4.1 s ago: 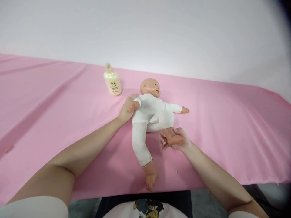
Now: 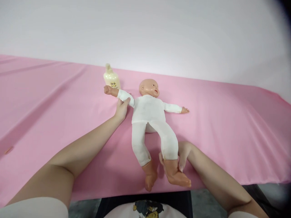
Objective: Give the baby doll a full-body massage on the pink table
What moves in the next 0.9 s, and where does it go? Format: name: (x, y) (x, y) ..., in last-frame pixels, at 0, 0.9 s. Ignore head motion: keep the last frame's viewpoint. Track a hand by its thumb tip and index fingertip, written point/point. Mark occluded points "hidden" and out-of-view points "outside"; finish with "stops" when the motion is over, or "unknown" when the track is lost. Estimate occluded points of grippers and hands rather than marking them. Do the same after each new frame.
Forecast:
left hand: (130, 97)/(129, 94) (141, 110)/(145, 105)
right hand: (185, 173)/(168, 167) (167, 127)/(160, 135)

